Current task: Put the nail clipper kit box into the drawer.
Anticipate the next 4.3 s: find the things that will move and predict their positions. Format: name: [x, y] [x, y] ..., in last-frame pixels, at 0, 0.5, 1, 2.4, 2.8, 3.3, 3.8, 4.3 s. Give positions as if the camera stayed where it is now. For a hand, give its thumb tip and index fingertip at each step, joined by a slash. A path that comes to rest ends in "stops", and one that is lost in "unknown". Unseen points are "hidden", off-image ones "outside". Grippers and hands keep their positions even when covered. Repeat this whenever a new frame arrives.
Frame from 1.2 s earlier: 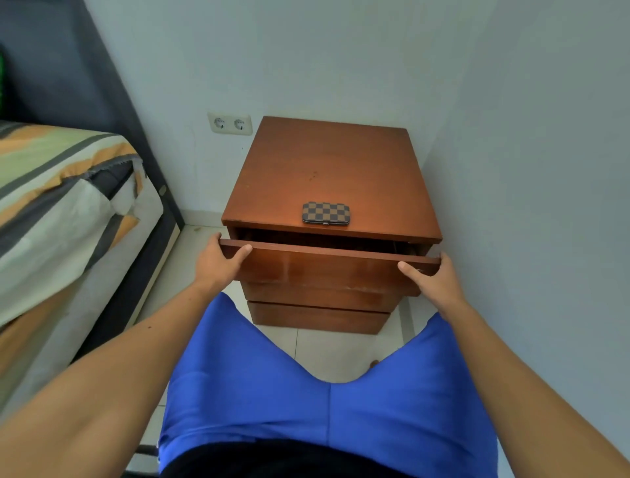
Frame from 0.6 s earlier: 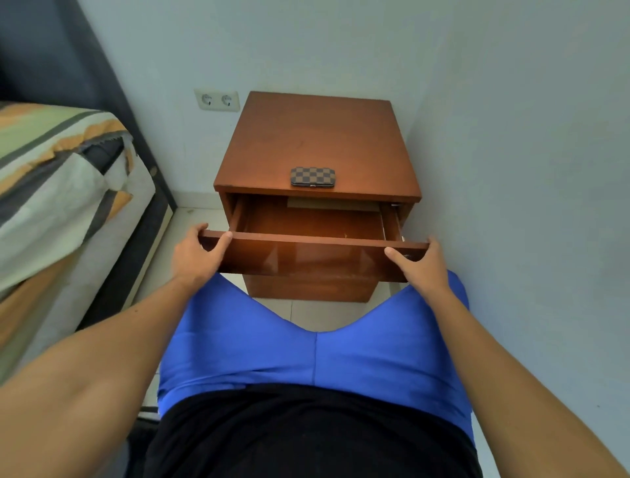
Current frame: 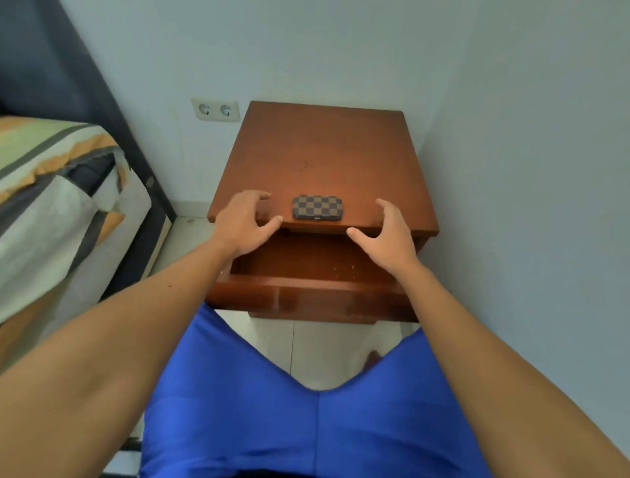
checkered nail clipper kit box: [318, 208] [317, 206] [322, 243] [314, 254] [314, 254] hidden hidden hidden
brown wooden drawer: [315, 298] [315, 298] [315, 298] [316, 280] [319, 259] [316, 243] stops
left hand: [281, 217]/[267, 194] [286, 180]/[274, 161] stops
right hand: [349, 228]/[379, 200] [320, 218]/[323, 188] [328, 262]/[327, 228] [321, 278]/[341, 213] [324, 255]/[343, 218] [324, 232]/[345, 220] [333, 185]/[352, 167] [334, 184]/[352, 168]

